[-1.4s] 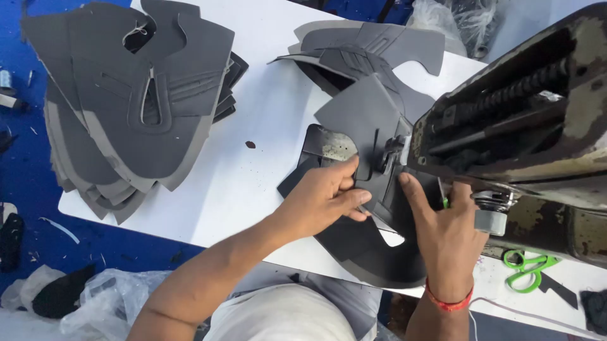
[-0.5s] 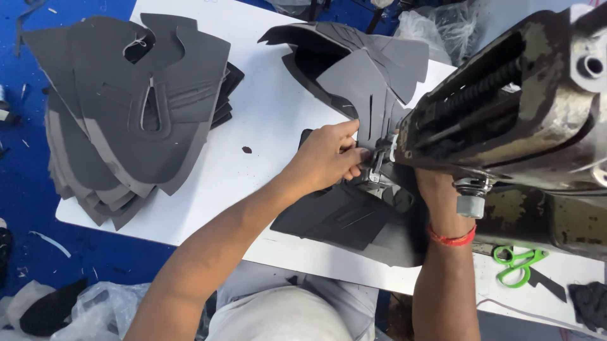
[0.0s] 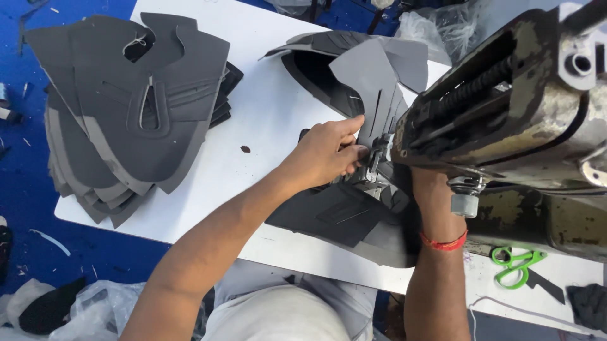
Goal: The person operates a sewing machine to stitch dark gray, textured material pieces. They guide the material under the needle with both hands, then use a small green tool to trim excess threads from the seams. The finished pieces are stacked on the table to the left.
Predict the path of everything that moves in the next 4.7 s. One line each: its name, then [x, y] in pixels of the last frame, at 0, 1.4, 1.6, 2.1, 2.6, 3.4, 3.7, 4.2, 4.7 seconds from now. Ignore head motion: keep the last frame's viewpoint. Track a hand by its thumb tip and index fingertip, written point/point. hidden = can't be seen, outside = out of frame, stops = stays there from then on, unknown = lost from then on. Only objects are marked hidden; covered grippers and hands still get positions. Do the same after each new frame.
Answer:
gray shoe upper: [375, 175] [351, 151] [342, 159] [357, 160] [353, 150] [352, 148] [342, 159] [349, 154] [351, 206]
gray shoe upper: [327, 59] [243, 93] [244, 64] [179, 55] [252, 28] hidden hidden hidden hidden
small green thread snips: hidden hidden [392, 247] [325, 186] [400, 236] [396, 193] [416, 237] [383, 227] [425, 187]
left hand: [365, 149]/[365, 129] [328, 116]/[286, 97] [291, 59]/[240, 83] [315, 139]/[242, 154] [341, 133]/[334, 122] [338, 158]/[342, 141] [337, 184]/[334, 186] [345, 132]/[305, 62] [369, 182]/[371, 173]
right hand: [415, 150]/[419, 132] [402, 239]/[398, 233] [372, 240]/[388, 231] [300, 168]/[320, 160] [381, 223]/[375, 224] [375, 184]/[368, 188] [401, 212]/[410, 202] [363, 214]/[376, 197] [394, 189]/[409, 167]

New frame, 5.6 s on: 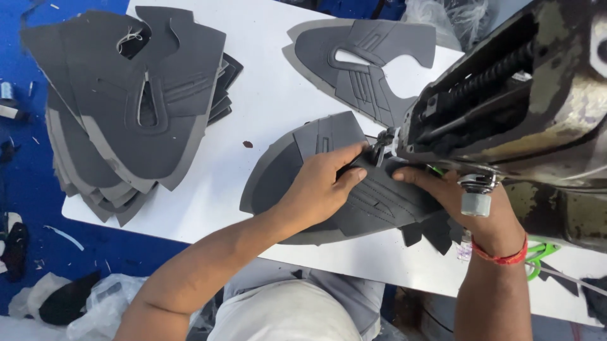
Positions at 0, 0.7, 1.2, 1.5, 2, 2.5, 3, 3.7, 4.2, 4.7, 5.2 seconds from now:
gray shoe upper: [356, 194] [352, 159] [356, 128] [361, 120] [365, 97] [338, 87] [343, 110] stops
gray shoe upper: [139, 93] [139, 93] [139, 93] [139, 93] [139, 93] [139, 93] [139, 93] [156, 97] [266, 192] [372, 247] [364, 255]
small green thread snips: [432, 170] [405, 194] [424, 225] [428, 209] [441, 181] [462, 212] hidden hidden [487, 241] [464, 291] [418, 295]
small dark gray strip: hidden hidden hidden hidden hidden hidden hidden hidden [445, 204] [427, 255] [380, 256]
left hand: [364, 173]/[369, 147] [370, 125]/[390, 98] [353, 185]/[359, 143] [355, 169]/[364, 130] [362, 141]/[371, 102] [353, 137]/[341, 96] [221, 105]/[225, 91] [166, 78]/[142, 48] [252, 230]/[246, 206] [362, 264]/[355, 262] [358, 256]/[359, 268]
right hand: [400, 180]/[409, 161] [378, 186]/[405, 201] [389, 214]/[408, 200] [395, 194]/[408, 183] [415, 171]/[420, 165] [446, 193]/[447, 193] [421, 163]/[423, 160] [425, 163]/[431, 155] [459, 231]/[462, 234] [426, 276]/[427, 272] [379, 282]/[396, 271]

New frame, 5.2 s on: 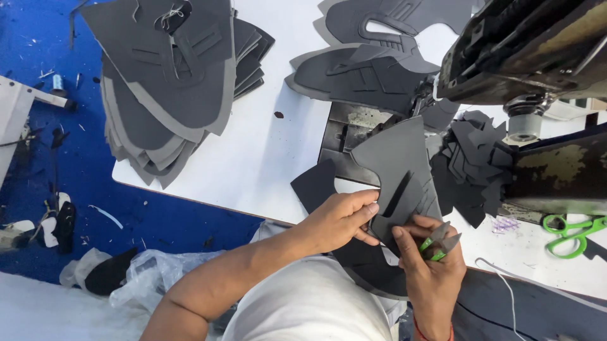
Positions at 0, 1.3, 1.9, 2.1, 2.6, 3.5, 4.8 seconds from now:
gray shoe upper: [384, 208] [380, 206] [379, 204] [382, 200] [395, 162] [387, 120] [399, 104]
small green thread snips: [438, 242] [445, 222] [443, 219] [444, 216] [447, 165] [448, 128] hidden
small dark gray strip: [400, 207] [399, 211] [399, 209] [401, 206] [415, 174] [409, 139] [416, 92]
left hand: [377, 206]/[379, 219] [373, 217]/[364, 215] [372, 216]/[360, 216] [373, 217]/[365, 210] [383, 191]/[387, 169] [385, 152]/[379, 152] [396, 115]/[392, 90]
right hand: [399, 231]/[416, 221] [414, 212]/[431, 198] [413, 210]/[430, 196] [414, 204]/[433, 193] [404, 161]/[447, 155] [403, 124]/[448, 111] [447, 116]/[454, 98]

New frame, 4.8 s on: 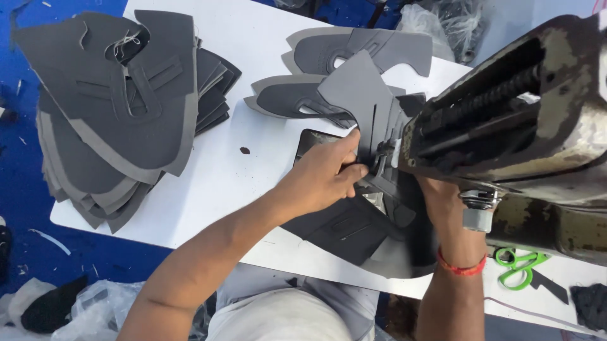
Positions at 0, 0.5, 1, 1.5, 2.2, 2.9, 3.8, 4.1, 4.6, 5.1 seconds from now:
gray shoe upper: [303, 98] [303, 98] [303, 98] [303, 98] [249, 98] [266, 64] hidden hidden hidden hidden
gray shoe upper: [370, 175] [378, 169] [373, 176] [346, 169] [346, 169] [346, 169] [358, 154] [348, 152] [341, 159] [337, 174]
small green thread snips: hidden hidden hidden hidden [321, 192] [328, 194] [391, 193] [413, 212] [383, 227] [397, 218]
small dark gray strip: [387, 142] [393, 121] hidden hidden hidden hidden hidden hidden hidden hidden
left hand: [367, 171]/[362, 140] [370, 152]/[366, 131] [379, 106]/[360, 76] [303, 207]/[311, 130] [303, 157]/[271, 142] [343, 182]/[327, 159] [344, 157]/[349, 136] [334, 177]/[337, 159] [339, 189]/[336, 183] [356, 157]/[352, 108]
right hand: [416, 164]/[423, 147] [420, 151]/[438, 130] [423, 132]/[429, 119] [451, 225]/[413, 215] [294, 185]/[323, 178] [305, 184]/[331, 180] [366, 183]/[359, 192] [396, 193]/[391, 193] [367, 218]/[380, 190] [375, 210]/[384, 189]

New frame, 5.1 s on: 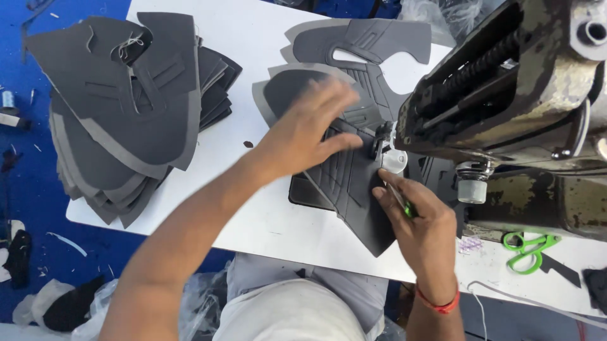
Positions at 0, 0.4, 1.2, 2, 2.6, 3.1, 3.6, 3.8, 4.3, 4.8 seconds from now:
gray shoe upper: [341, 161] [353, 183] [349, 142] [352, 115] [365, 92] [345, 86] [350, 98] stops
gray shoe upper: [131, 92] [131, 92] [131, 92] [131, 92] [131, 92] [131, 92] [131, 92] [137, 95] [158, 100] [287, 206]
small green thread snips: [400, 201] [432, 166] [406, 183] [428, 206] [441, 170] [434, 202] [446, 182] [452, 174] [433, 230] [460, 273]
small dark gray strip: hidden hidden hidden hidden hidden hidden hidden hidden [403, 203] [439, 239]
left hand: [359, 143]/[354, 95] [370, 182]/[357, 148] [370, 132]/[377, 117] [354, 165]/[359, 119] [363, 132]/[371, 81] [355, 124]/[349, 87] [195, 86]/[208, 72] [169, 70]/[142, 45] [172, 82]/[139, 45] [283, 222]/[277, 211]
right hand: [378, 193]/[388, 173] [397, 172]/[415, 148] [379, 175]/[412, 189] [398, 189]/[414, 176] [420, 167]/[422, 147] [422, 195]/[428, 194] [419, 153]/[419, 148] [436, 171]/[440, 170] [413, 225]/[412, 212] [421, 255]/[426, 257]

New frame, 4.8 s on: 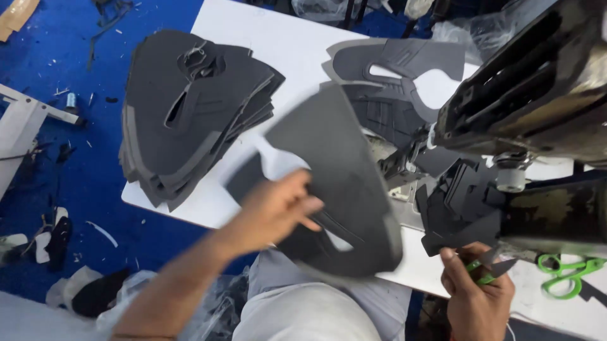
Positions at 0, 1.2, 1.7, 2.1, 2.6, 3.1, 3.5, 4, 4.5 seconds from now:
gray shoe upper: [322, 189] [367, 226] [373, 230] [372, 229] [372, 228] [385, 213] [383, 200] [382, 182] [387, 179]
small green thread snips: [487, 268] [424, 258] [444, 243] [444, 243] [444, 241] [438, 202] [440, 182] [442, 161] [449, 173]
small dark gray strip: [465, 235] [394, 223] [396, 234] [394, 233] [394, 231] [409, 208] [407, 193] [404, 175] [407, 173]
left hand: [319, 202]/[313, 194] [375, 245]/[361, 241] [368, 240]/[356, 239] [367, 238]/[359, 232] [367, 238]/[367, 226] [377, 224]/[371, 223] [379, 211]/[375, 212] [382, 192]/[372, 195] [385, 186]/[383, 176]
right hand: [447, 251]/[451, 253] [391, 247]/[408, 234] [412, 236]/[427, 220] [412, 236]/[429, 222] [413, 233]/[430, 220] [403, 193]/[437, 192] [401, 181]/[439, 173] [403, 158]/[442, 148] [417, 166]/[450, 171]

